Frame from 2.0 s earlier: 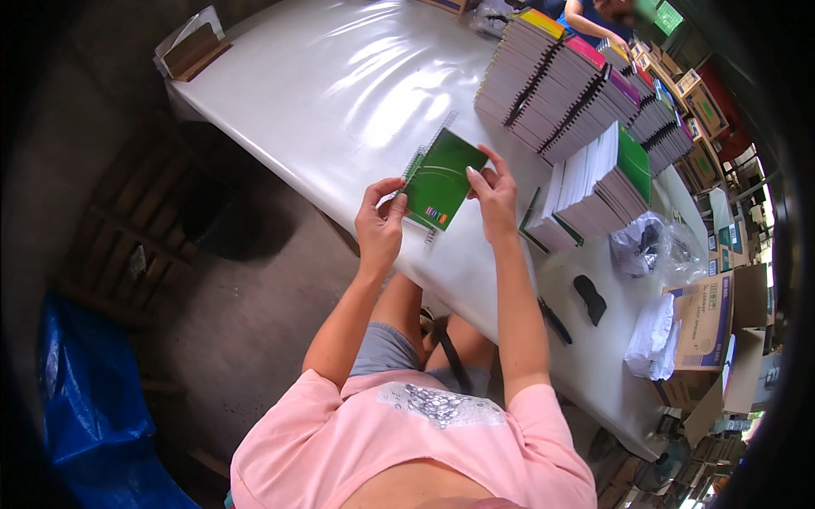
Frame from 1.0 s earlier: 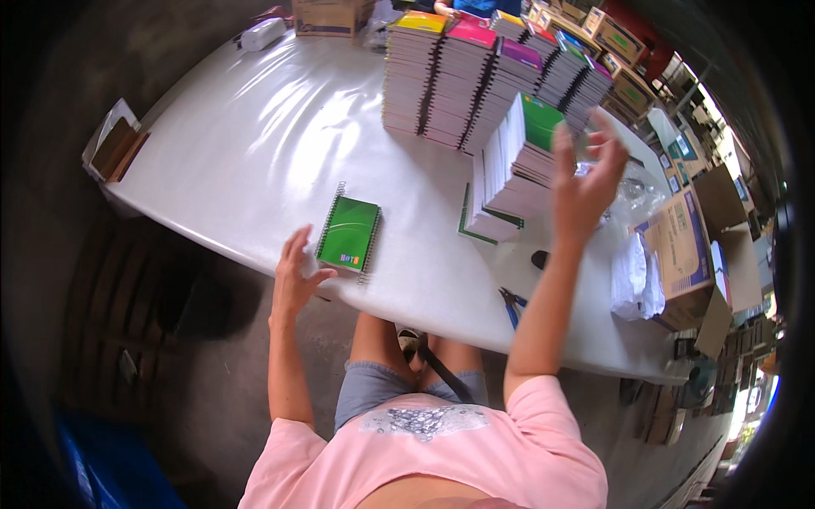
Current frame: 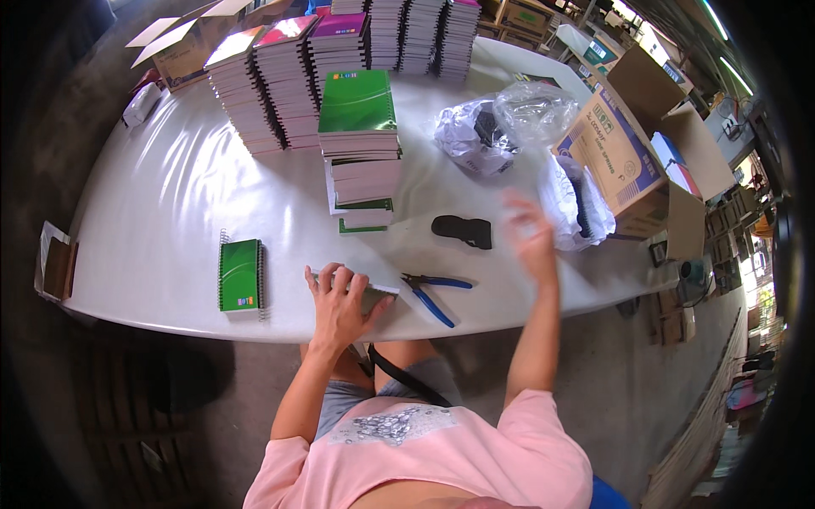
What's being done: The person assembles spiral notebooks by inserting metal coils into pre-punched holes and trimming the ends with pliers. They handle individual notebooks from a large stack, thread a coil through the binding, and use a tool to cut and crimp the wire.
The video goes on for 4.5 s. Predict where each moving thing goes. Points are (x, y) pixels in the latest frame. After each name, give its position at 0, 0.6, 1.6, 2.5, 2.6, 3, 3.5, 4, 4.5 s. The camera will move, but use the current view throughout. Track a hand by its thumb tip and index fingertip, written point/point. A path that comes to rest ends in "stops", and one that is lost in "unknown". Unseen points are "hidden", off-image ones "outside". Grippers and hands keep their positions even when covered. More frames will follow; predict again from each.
black rubber pad: (462, 230) (462, 230) (462, 230) (462, 230) (462, 230) (462, 230) (462, 230) (452, 229) (410, 284)
white bag of black coils: (577, 204) (578, 202) (569, 210) (548, 222) stops
black spiral coil: hidden hidden hidden (469, 306) (424, 294) (411, 293) (404, 303) (411, 308) (412, 319)
left hand: (379, 298)/(358, 284) (395, 309)/(361, 294) (397, 305)/(364, 289) (392, 297)/(361, 290) (392, 299)/(360, 291) (399, 300)/(360, 290) (397, 304)/(363, 287) (390, 307)/(357, 291) (390, 311)/(351, 295)
right hand: (501, 228)/(500, 209) (598, 229)/(604, 235) (533, 229)/(553, 208) (456, 266)/(443, 247) (420, 289)/(408, 272) (402, 291)/(397, 282) (400, 301)/(393, 289) (460, 246)/(449, 228) (415, 299)/(406, 292)

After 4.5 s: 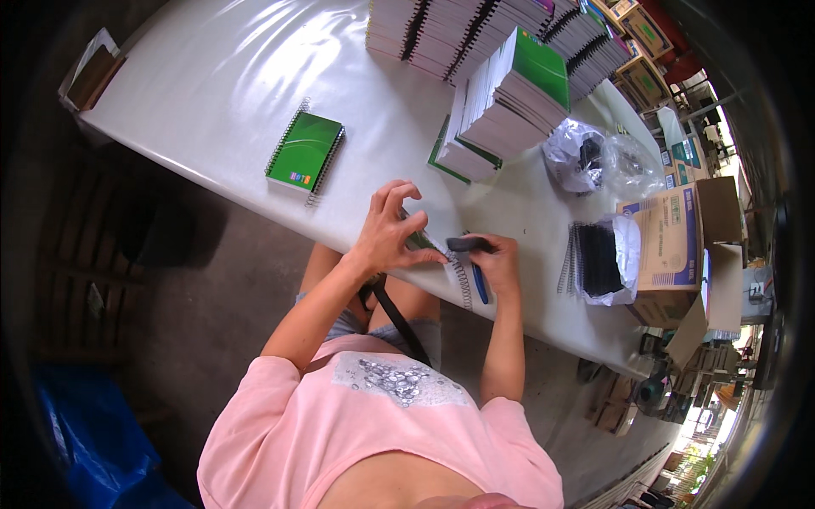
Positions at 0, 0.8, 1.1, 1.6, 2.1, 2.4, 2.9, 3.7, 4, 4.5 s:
green notebook: (415, 234) (415, 224) (424, 233) (424, 236) (429, 234) (427, 234) (440, 231) (412, 227) stops
black rubber pad: (470, 244) (450, 243) (462, 212) (456, 222) (441, 212) (447, 221) (504, 202) (504, 224) stops
black spiral coil: (461, 277) (452, 261) (440, 240) (438, 244) (453, 251) (445, 249) (448, 227) (431, 223) stops
left hand: (442, 259)/(416, 226) (441, 255)/(415, 205) (438, 254)/(404, 189) (437, 255)/(401, 191) (438, 255)/(406, 190) (436, 254)/(404, 190) (438, 241)/(411, 194) (402, 223)/(408, 203) stops
right hand: (467, 260)/(463, 250) (468, 233)/(460, 220) (454, 227)/(446, 213) (444, 219)/(436, 205) (439, 214)/(431, 204) (440, 214)/(430, 208) (500, 215)/(502, 197) (419, 220)/(424, 215) (421, 218)/(427, 212) (429, 226)/(432, 214)

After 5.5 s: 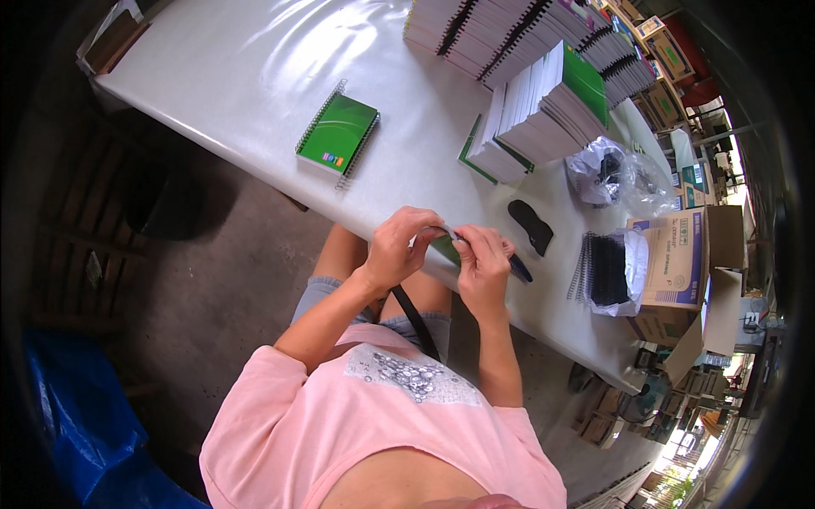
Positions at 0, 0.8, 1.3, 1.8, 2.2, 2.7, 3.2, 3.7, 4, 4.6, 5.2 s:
green notebook: (444, 246) (446, 249) (449, 252) (456, 243) (456, 225) (437, 207) (430, 204) (366, 139) (400, 98) (341, 137) (333, 133)
blue-handled pliers: (517, 266) (517, 266) (517, 266) (517, 266) (540, 258) (473, 261) (483, 252) (505, 263) stops
black rubber pad: (530, 225) (541, 208) (479, 232) (533, 223) (537, 232) stops
black spiral coil: (455, 237) (461, 259) (461, 260) (464, 235) (468, 209) (459, 193) (442, 182) (355, 109) (359, 130) (365, 164) (352, 151)
left hand: (431, 233)/(444, 226) (454, 263)/(428, 205) (453, 262)/(429, 206) (440, 213)/(435, 207) (436, 217)/(408, 166) (429, 217)/(390, 165) (397, 191)/(340, 151) (312, 159)/(295, 147) (299, 157)/(282, 135) (321, 171)/(314, 136) (310, 172)/(301, 144)
right hand: (453, 241)/(457, 231) (533, 230)/(537, 214) (466, 232)/(468, 219) (538, 249)/(558, 229) (509, 262)/(529, 240) (446, 266)/(458, 232) (473, 261)/(489, 236) (399, 134)/(421, 102) (390, 60)/(375, 37) (365, 133)/(373, 103) (384, 94)/(410, 50)

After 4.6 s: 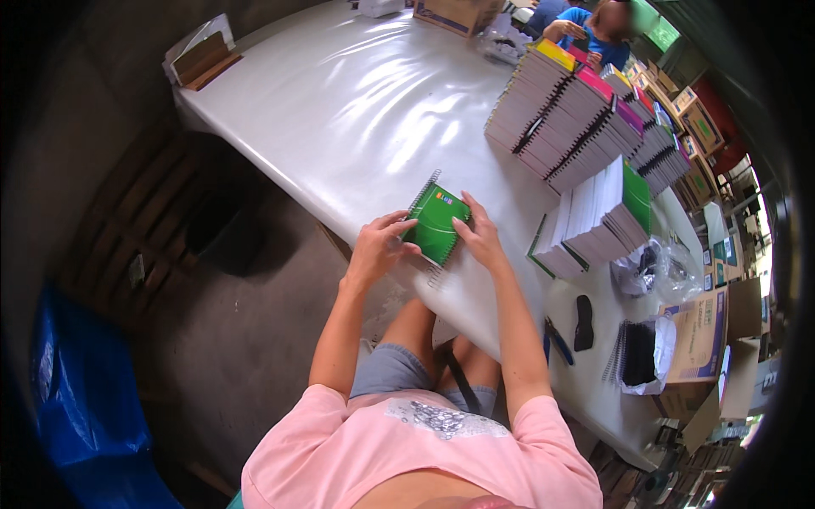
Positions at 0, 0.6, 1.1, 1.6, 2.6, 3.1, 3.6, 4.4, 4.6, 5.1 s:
green notebook: (637, 197) (637, 197) (666, 205) (512, 308) (513, 305) (515, 303) (516, 304) (515, 315) stops
black rubber pad: (583, 322) (583, 322) (583, 322) (583, 322) (583, 322) (583, 322) (583, 322) (567, 337) (561, 333) (556, 333)
black spiral coil: (451, 249) (441, 236) (449, 239) (460, 244) stops
black spiral coil: hidden hidden hidden hidden (567, 346) (553, 335) (549, 336) (543, 349) (553, 359) (545, 345)
left hand: (414, 250)/(414, 218) (403, 248)/(399, 221) (491, 225)/(499, 211) (527, 328)/(517, 301) (533, 331)/(524, 306) (535, 330)/(524, 306) (534, 333)/(522, 305) (530, 342)/(521, 305) (529, 341)/(517, 305) (528, 328)/(514, 290)
right hand: (454, 221)/(463, 195) (489, 198)/(515, 164) (666, 219)/(678, 216) (526, 329)/(538, 309) (555, 336)/(556, 324) (546, 333)/(549, 325) (550, 335)/(554, 318) (549, 340)/(552, 326) (554, 336)/(554, 320) (551, 333)/(550, 319)

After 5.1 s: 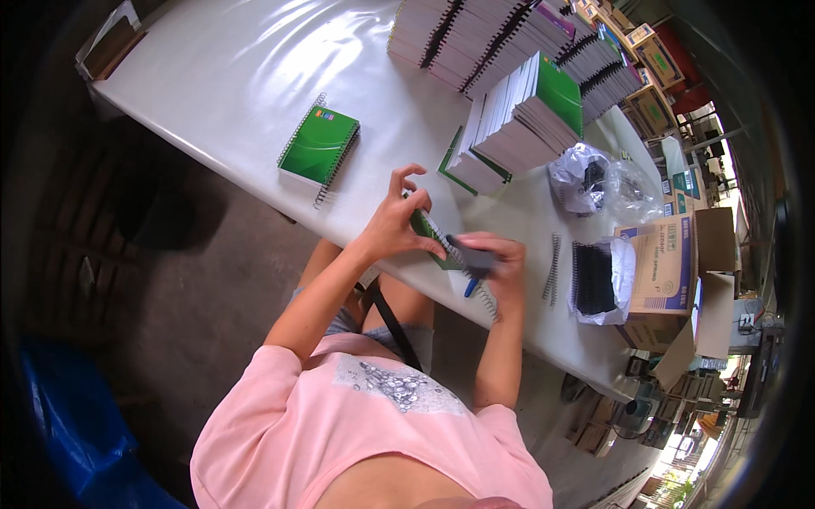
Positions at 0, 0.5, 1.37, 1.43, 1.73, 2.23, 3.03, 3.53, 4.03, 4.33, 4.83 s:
green notebook: (430, 237) (433, 238) (436, 232) (437, 231) (433, 214) (422, 221) (396, 201) (331, 131) (327, 141) (318, 141) (318, 141)
blue-handled pliers: (472, 284) (472, 284) (472, 284) (472, 284) (494, 268) (447, 270) (470, 264) (479, 270) stops
black rubber pad: (472, 255) (448, 220) (525, 234) stops
black spiral coil: (466, 270) (462, 260) (445, 222) (446, 222) (454, 209) (452, 210) (406, 175) (313, 108) (309, 122) (301, 126) (301, 126)
left hand: (444, 252)/(420, 210) (441, 255)/(413, 188) (426, 215)/(422, 200) (421, 212)/(417, 199) (420, 221)/(410, 209) (422, 229)/(414, 218) (369, 194)/(342, 184) (300, 151)/(293, 137) (304, 177)/(297, 150) (289, 179)/(266, 147) (390, 194)/(383, 163)
right hand: (472, 255)/(467, 239) (458, 226)/(448, 206) (511, 265)/(537, 245) (487, 273)/(520, 252) (476, 284)/(496, 262) (435, 279)/(454, 247) (460, 270)/(479, 249) (361, 115)/(367, 97) (348, 128)/(356, 112) (551, 80)/(596, 84) (566, 147)/(588, 136)

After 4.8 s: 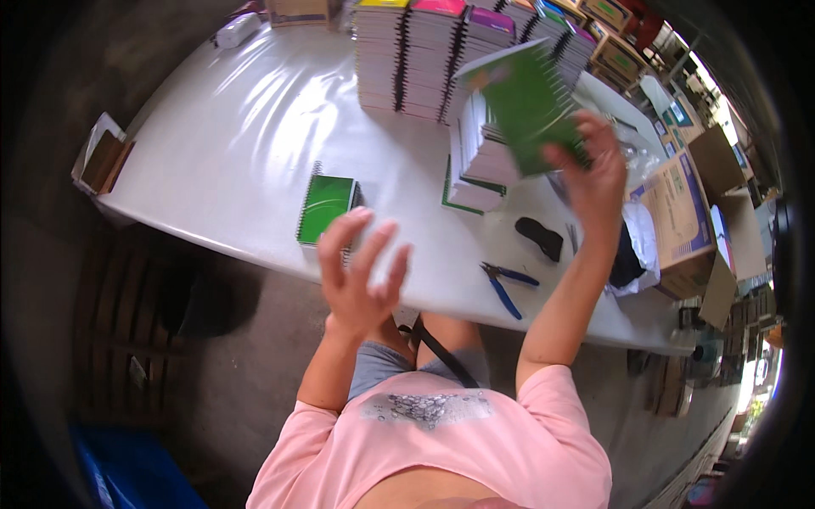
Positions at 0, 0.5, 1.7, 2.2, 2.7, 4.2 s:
green notebook: (526, 108) (452, 272) (448, 263) (445, 263) (455, 269) (451, 271)
black rubber pad: (540, 238) (540, 238) (540, 238) (540, 238) (540, 238) (513, 284)
black spiral coil: hidden (578, 239) (498, 279) (494, 283) (525, 303) (503, 302)
left hand: (398, 245)/(383, 223) (478, 291)/(451, 263) (483, 281)/(460, 265) (477, 282)/(456, 262) (476, 283)/(455, 263) (477, 289)/(450, 263)
right hand: (539, 147)/(555, 128) (559, 242)/(569, 223) (498, 281)/(498, 271) (495, 283)/(490, 268) (511, 269)/(500, 252) (499, 270)/(487, 265)

